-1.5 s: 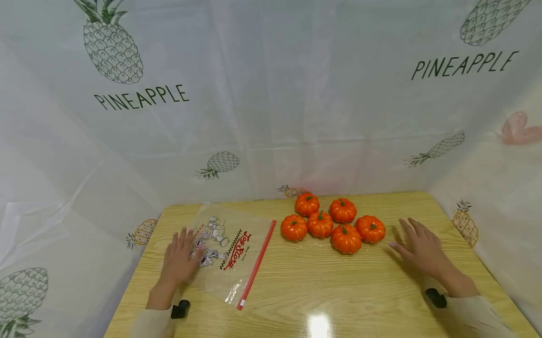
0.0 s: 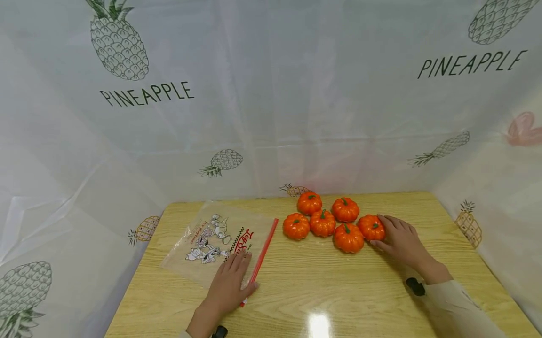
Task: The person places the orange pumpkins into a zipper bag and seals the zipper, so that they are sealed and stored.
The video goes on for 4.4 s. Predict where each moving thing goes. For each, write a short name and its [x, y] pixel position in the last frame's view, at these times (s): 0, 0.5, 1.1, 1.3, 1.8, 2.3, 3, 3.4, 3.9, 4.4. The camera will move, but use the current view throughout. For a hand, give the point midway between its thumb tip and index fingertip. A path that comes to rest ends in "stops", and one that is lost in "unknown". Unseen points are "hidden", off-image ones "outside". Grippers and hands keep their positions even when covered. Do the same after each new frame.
small orange pumpkin: [372, 228] [372, 228] [372, 228] [372, 228] [372, 228] [372, 228] [377, 228] [384, 225] [370, 231] [342, 242]
right hand: [380, 233] [379, 233] [380, 233] [380, 233] [380, 233] [379, 232] [385, 231] [392, 230] [377, 236] [346, 247]

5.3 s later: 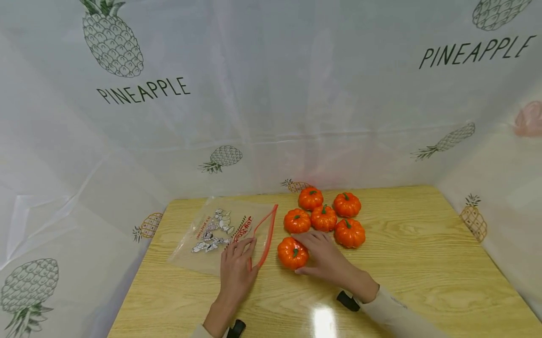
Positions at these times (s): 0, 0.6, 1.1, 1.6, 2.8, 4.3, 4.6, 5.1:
small orange pumpkin: [293, 253] [271, 252] [266, 252] [260, 252] [252, 252] [239, 247] stops
right hand: [296, 258] [273, 256] [265, 255] [262, 256] [260, 252] [327, 235] [349, 232] [357, 234]

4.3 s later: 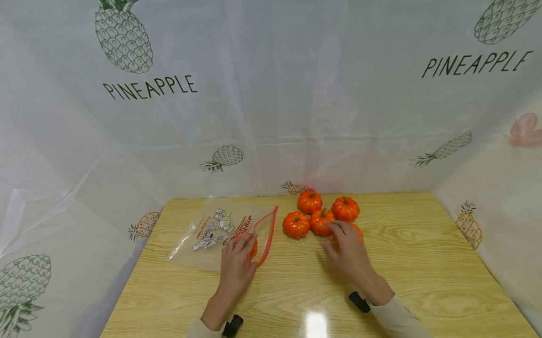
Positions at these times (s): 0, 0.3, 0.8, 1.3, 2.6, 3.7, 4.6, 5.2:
small orange pumpkin: [349, 236] [346, 237] [348, 236] [348, 237] [309, 248] [275, 248] [263, 247] [258, 247]
right hand: [327, 238] [349, 235] [356, 238] [355, 241] [313, 251] [277, 251] [262, 249] [258, 249]

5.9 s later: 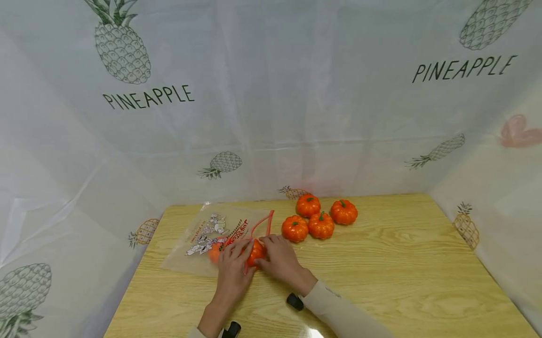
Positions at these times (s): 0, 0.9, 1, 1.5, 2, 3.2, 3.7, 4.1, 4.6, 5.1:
small orange pumpkin: [254, 253] [241, 254] stops
small orange pumpkin: [343, 212] [343, 212] [343, 212] [343, 212] [343, 212] [342, 212] [342, 212] [342, 211] [345, 216] [353, 224]
right hand: [257, 254] [271, 252] [277, 250] [311, 242] [340, 233] [348, 214] [347, 214] [347, 215] [351, 218] [358, 228]

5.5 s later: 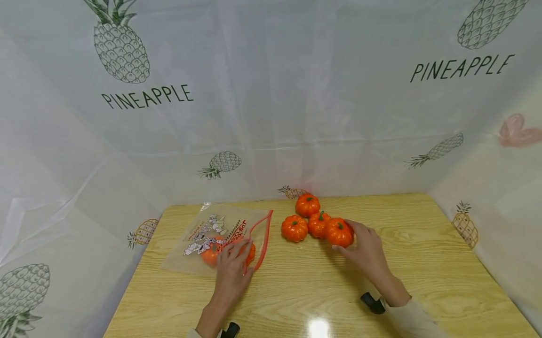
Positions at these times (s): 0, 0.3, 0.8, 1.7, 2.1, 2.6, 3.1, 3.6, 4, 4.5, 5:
small orange pumpkin: [339, 233] [325, 240] [296, 250] [264, 252] [258, 252] [255, 252] [253, 252] [250, 254] stops
right hand: [343, 237] [329, 245] [300, 255] [265, 257] [257, 256] [253, 254] [256, 255] [257, 256] [266, 253] [297, 242] [327, 231]

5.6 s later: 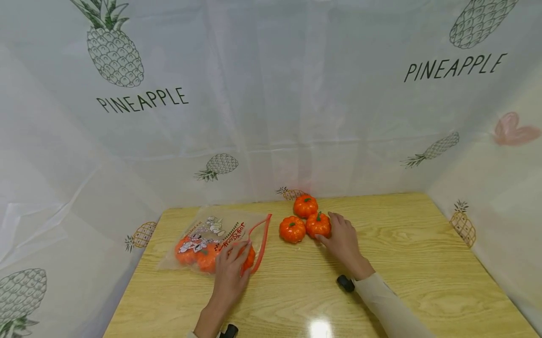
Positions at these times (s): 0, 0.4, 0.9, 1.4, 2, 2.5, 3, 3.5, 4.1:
small orange pumpkin: [318, 225] [319, 224] [323, 230] [323, 232] [292, 243] [266, 244] [260, 240] [256, 241] [254, 239]
right hand: [326, 227] [324, 228] [331, 234] [330, 236] [297, 249] [270, 248] [262, 243] [261, 244] [257, 242]

